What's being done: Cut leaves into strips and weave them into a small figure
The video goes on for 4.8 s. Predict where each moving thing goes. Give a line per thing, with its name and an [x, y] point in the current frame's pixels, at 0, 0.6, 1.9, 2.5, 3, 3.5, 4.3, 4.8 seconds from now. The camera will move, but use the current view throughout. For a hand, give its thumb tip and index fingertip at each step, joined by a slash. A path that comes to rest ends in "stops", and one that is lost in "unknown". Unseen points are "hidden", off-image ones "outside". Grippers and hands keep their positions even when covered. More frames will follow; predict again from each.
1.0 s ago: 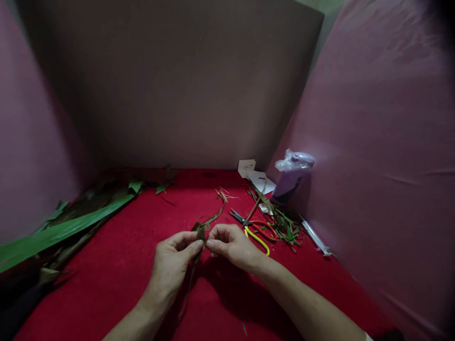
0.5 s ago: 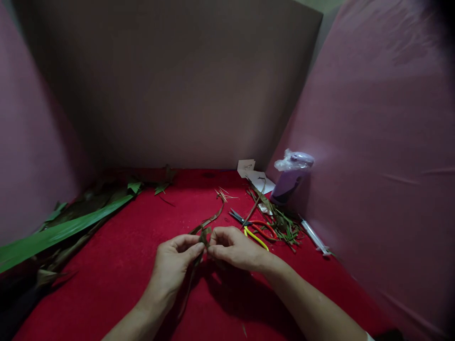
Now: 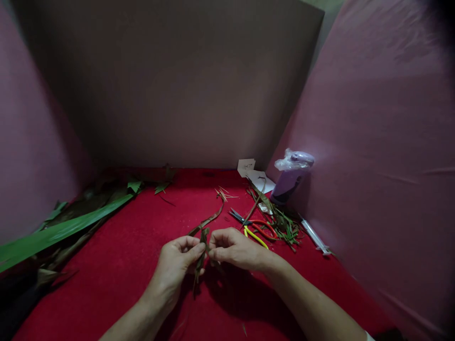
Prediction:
woven leaf strip figure: [203, 242] [202, 238] [203, 244] [214, 249] [220, 251] [217, 248] [213, 249] [209, 243]
left hand: [210, 243]/[203, 249] [208, 241]/[201, 247] [209, 244]/[202, 245] [216, 253]/[212, 255] [212, 259]/[222, 260] [208, 254]/[216, 255] [189, 258]/[207, 247] [211, 248]/[208, 249]
right hand: [213, 257]/[216, 257] [208, 259]/[210, 252] [210, 264]/[216, 266] [214, 246]/[201, 228] [217, 244]/[217, 245] [225, 231]/[223, 233] [229, 240]/[223, 243] [219, 237]/[211, 228]

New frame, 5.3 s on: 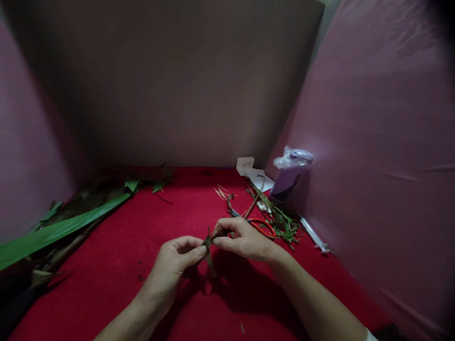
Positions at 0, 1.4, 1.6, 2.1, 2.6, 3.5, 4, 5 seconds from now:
woven leaf strip figure: [208, 243] [198, 239] [198, 239] [197, 236] [197, 241] stops
left hand: [209, 249]/[205, 249] [206, 244]/[203, 241] [204, 244]/[201, 239] [203, 242]/[202, 236] [202, 236]/[199, 246] [200, 236]/[199, 243] [200, 235]/[202, 238] [202, 237]/[200, 244]
right hand: [215, 241]/[214, 243] [205, 241]/[208, 249] [205, 244]/[208, 252] [202, 240]/[207, 252] [201, 244]/[208, 254] [198, 246]/[207, 257] [199, 242]/[206, 253] [200, 240]/[208, 253]

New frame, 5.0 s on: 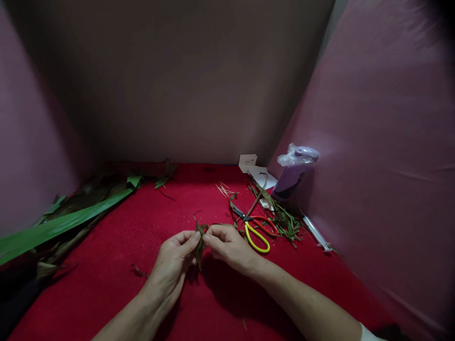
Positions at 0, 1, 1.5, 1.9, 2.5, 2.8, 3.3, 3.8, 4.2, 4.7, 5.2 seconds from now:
woven leaf strip figure: [200, 240] [204, 236] [205, 235] [203, 240] [198, 240] [199, 241] [203, 242] [212, 248] [207, 244] [212, 245] [218, 258]
left hand: [205, 234]/[203, 241] [207, 236]/[204, 238] [206, 235]/[203, 237] [204, 233]/[200, 233] [203, 233]/[200, 239] [203, 234]/[200, 242] [207, 236]/[202, 246] [218, 248]/[212, 259] [210, 238]/[206, 248] [214, 246]/[207, 252] [198, 266]/[214, 256]
right hand: [203, 236]/[211, 249] [202, 240]/[208, 245] [201, 246]/[201, 251] [201, 251]/[202, 256] [202, 240]/[207, 254] [204, 240]/[212, 253] [216, 223]/[217, 236] [218, 228]/[211, 231] [222, 234]/[207, 222] [218, 234]/[222, 238] [237, 246]/[230, 255]

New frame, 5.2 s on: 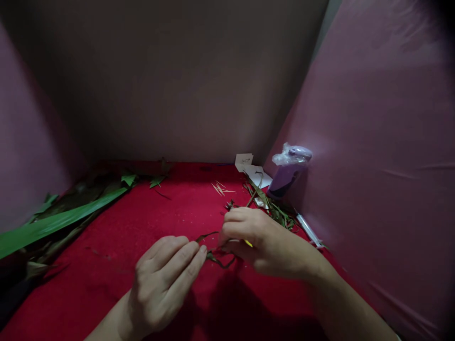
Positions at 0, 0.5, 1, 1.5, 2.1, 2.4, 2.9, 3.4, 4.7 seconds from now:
woven leaf strip figure: [210, 255] [210, 260] [207, 257] [209, 265] [206, 269] [206, 264] [207, 258] [210, 255] [213, 259]
left hand: [190, 264]/[206, 253] [179, 267]/[207, 262] [178, 269]/[203, 259] [179, 285]/[201, 267] [174, 287]/[196, 272] [172, 277]/[196, 266] [172, 263]/[194, 258] [171, 258]/[194, 258] [190, 260]/[208, 260]
right hand: [228, 244]/[222, 252] [243, 259]/[240, 272] [236, 266]/[243, 271] [235, 249]/[232, 256] [222, 260]/[215, 278] [225, 247]/[211, 259] [227, 250]/[218, 259] [228, 248]/[221, 250] [223, 256]/[211, 257]

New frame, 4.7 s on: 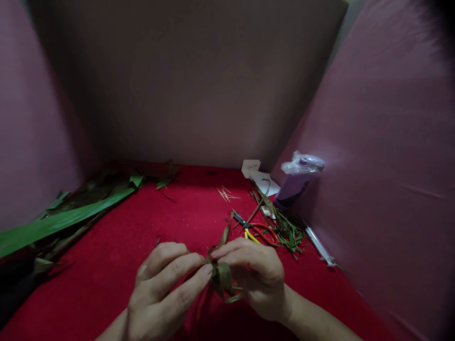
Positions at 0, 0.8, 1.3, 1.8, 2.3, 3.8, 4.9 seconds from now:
woven leaf strip figure: [220, 273] [221, 277] [222, 277] [224, 278] [222, 271] [223, 265] [224, 258]
left hand: [195, 271]/[213, 273] [196, 269]/[212, 270] [195, 267]/[213, 269] [195, 267]/[212, 267] [194, 263]/[210, 262] [194, 257]/[208, 257] [197, 263]/[214, 262]
right hand: [231, 270]/[217, 270] [245, 280]/[224, 273] [244, 281]/[230, 279] [245, 295]/[233, 286] [249, 285]/[240, 282] [240, 283]/[243, 269] [233, 263]/[237, 263]

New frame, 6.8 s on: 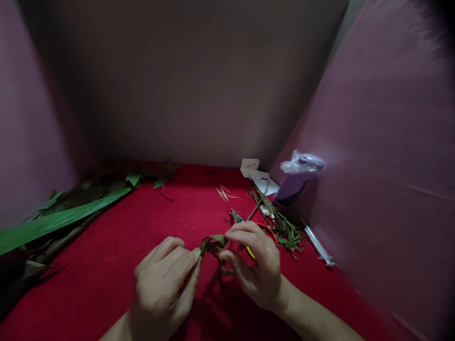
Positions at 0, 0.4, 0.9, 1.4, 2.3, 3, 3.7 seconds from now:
woven leaf strip figure: [213, 244] [212, 245] [210, 241] [218, 262] [220, 261] [217, 261] [214, 264]
left hand: [198, 260]/[209, 260] [198, 261]/[211, 257] [197, 259]/[203, 257] [202, 265]/[212, 267] [193, 266]/[208, 263] [192, 272]/[206, 265] [193, 272]/[206, 268]
right hand: [226, 252]/[226, 237] [226, 256]/[223, 245] [222, 256]/[225, 240] [223, 261]/[212, 260] [242, 277]/[233, 279] [244, 289]/[232, 290] [249, 278]/[236, 268]

